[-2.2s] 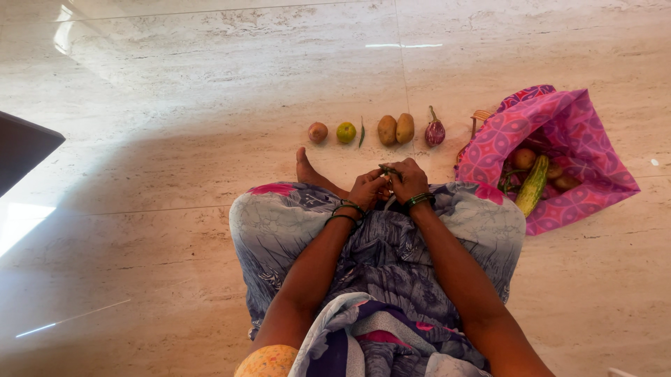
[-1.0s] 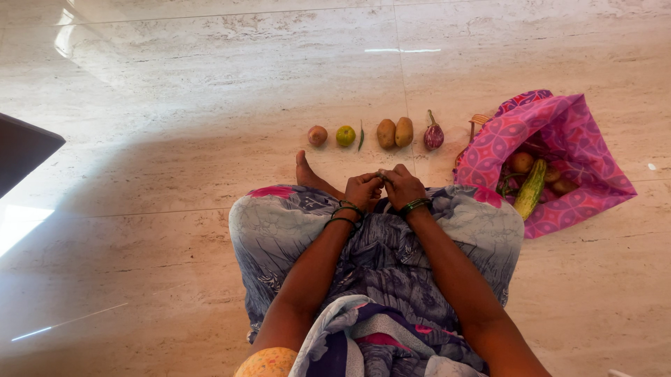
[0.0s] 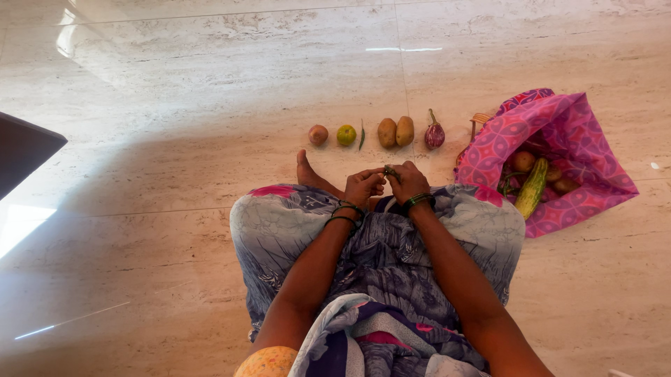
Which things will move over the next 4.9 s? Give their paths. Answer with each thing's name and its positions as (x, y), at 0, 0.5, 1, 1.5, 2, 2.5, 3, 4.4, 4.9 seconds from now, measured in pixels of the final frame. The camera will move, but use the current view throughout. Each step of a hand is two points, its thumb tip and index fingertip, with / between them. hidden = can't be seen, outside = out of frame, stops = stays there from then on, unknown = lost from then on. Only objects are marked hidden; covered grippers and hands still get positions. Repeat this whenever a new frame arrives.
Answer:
bunch of green chilies: (391, 172) (392, 172) (392, 173) (387, 175) (389, 176) (388, 178) (395, 171) hidden (521, 200)
single green chili: hidden hidden hidden hidden (370, 135) (373, 142) (380, 149) stops
left hand: (380, 174)/(383, 170) (389, 175)/(389, 170) (385, 168)/(384, 164) (373, 142)/(369, 140) (370, 143)/(363, 143) (381, 156)/(378, 149) (385, 199)/(376, 203) (395, 203)/(390, 201) (394, 203)/(388, 200)
right hand: (389, 174)/(390, 169) (388, 176)/(391, 172) (386, 173)/(390, 173) (384, 179)/(388, 176) (386, 180)/(390, 177) (385, 181)/(388, 178) (391, 174)/(397, 166) (498, 208)/(504, 203) (527, 183)/(531, 178)

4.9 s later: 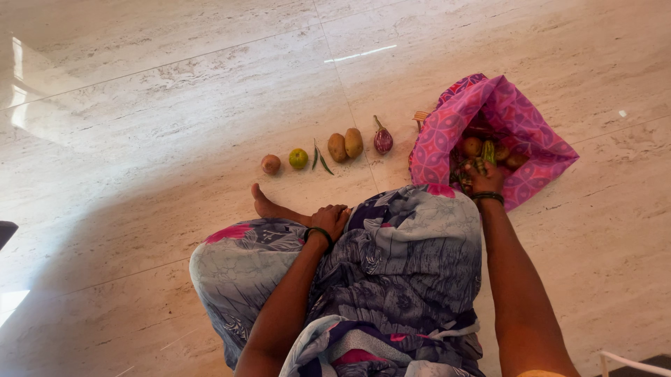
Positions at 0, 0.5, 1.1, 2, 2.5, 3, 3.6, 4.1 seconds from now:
bunch of green chilies: (465, 178) (399, 162) (337, 191) stops
left hand: (349, 210)/(345, 209) (342, 197)/(339, 192) (332, 189)/(330, 187) (328, 185)/(325, 186) stops
right hand: (465, 161)/(469, 156) (387, 158)/(387, 156) (334, 194)/(332, 184) stops

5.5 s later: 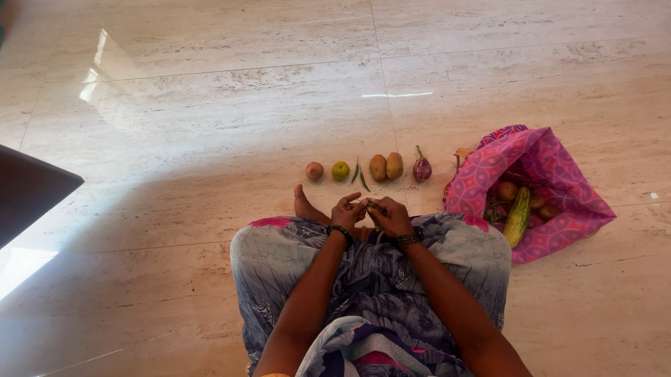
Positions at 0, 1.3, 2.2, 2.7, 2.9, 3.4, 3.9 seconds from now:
left hand: (364, 201)/(359, 195) (363, 201)/(362, 201) (358, 197)/(357, 196) (360, 197)/(359, 198) (364, 199)/(362, 204) (363, 198)/(360, 207) (365, 200)/(362, 211)

